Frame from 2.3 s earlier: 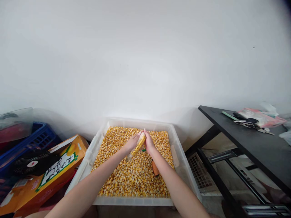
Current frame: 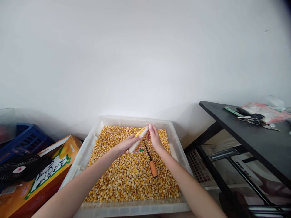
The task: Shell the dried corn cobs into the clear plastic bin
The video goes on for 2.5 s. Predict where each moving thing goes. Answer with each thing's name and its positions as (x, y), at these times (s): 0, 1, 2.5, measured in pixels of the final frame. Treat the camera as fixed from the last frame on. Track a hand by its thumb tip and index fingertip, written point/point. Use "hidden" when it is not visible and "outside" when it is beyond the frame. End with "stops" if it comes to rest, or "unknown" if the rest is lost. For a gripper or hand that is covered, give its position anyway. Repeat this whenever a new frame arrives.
partly shelled yellow corn cob: (139, 139) (142, 142) (140, 147)
left hand: (143, 138)/(142, 138) (143, 149)/(145, 140) (142, 134)/(147, 136)
right hand: (149, 127)/(146, 126) (146, 131)/(141, 132) (146, 131)/(138, 131)

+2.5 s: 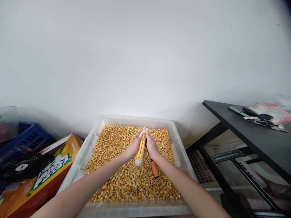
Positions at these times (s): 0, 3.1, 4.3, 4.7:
partly shelled yellow corn cob: (141, 147) (139, 147) (135, 144) (135, 144)
right hand: (147, 130)/(139, 131) (145, 131)/(138, 130) (135, 139)/(131, 144) unknown

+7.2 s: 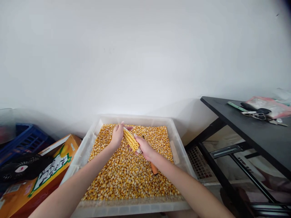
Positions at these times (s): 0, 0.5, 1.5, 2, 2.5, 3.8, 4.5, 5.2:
partly shelled yellow corn cob: (130, 139) (132, 140) (126, 137) (128, 138) (128, 137) (128, 144) (131, 146) (132, 147)
left hand: (125, 121)/(128, 127) (128, 124)/(130, 129) (119, 122)/(123, 124) (121, 122)/(125, 124) (120, 121)/(124, 126) (123, 124)/(125, 129) (127, 127)/(130, 131) (131, 128)/(133, 132)
right hand: (134, 135)/(128, 138) (134, 136)/(128, 139) (131, 137)/(130, 139) (136, 135)/(127, 140) (133, 136)/(129, 141) (132, 138)/(128, 148) (131, 139)/(129, 147) (132, 138)/(128, 143)

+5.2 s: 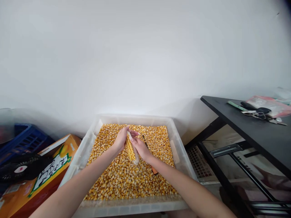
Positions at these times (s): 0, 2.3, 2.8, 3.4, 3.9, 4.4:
partly shelled yellow corn cob: (131, 147) (136, 149) (137, 148) (138, 151) (136, 148) (137, 151)
left hand: (130, 127)/(132, 132) (133, 127)/(140, 133) (133, 127)/(138, 130) (138, 129)/(139, 132) (134, 127)/(137, 130) (135, 129)/(140, 129)
right hand: (131, 138)/(128, 143) (135, 136)/(129, 135) (133, 136)/(130, 138) (138, 134)/(131, 137) (135, 134)/(128, 137) (136, 134)/(128, 139)

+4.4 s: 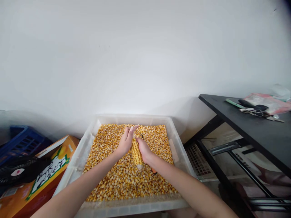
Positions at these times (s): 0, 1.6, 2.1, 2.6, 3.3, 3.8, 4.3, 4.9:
partly shelled yellow corn cob: (136, 151) (130, 139) (132, 140) (128, 137) (127, 144) (124, 141) stops
left hand: (134, 129)/(139, 129) (121, 122)/(125, 125) (122, 123)/(124, 127) (119, 120)/(123, 125) (123, 123)/(122, 131) (117, 120)/(116, 127) stops
right hand: (134, 134)/(127, 139) (133, 133)/(127, 139) (134, 134)/(129, 139) (132, 134)/(128, 139) (130, 139)/(128, 147) (128, 141)/(127, 145) stops

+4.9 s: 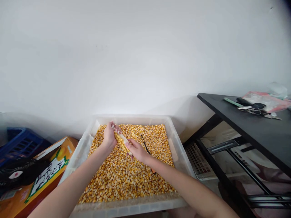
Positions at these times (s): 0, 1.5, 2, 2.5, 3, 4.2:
partly shelled yellow corn cob: (122, 140) (124, 142) (123, 142) (122, 141) (125, 142) (128, 147)
left hand: (116, 122)/(113, 127) (116, 123)/(113, 129) (115, 123)/(112, 129) (115, 124)/(113, 129) (119, 126)/(117, 131) (123, 127)/(122, 132)
right hand: (126, 142)/(124, 144) (130, 137)/(126, 145) (129, 138)/(125, 144) (126, 144)/(129, 151) (124, 148)/(129, 151) (124, 147)/(127, 150)

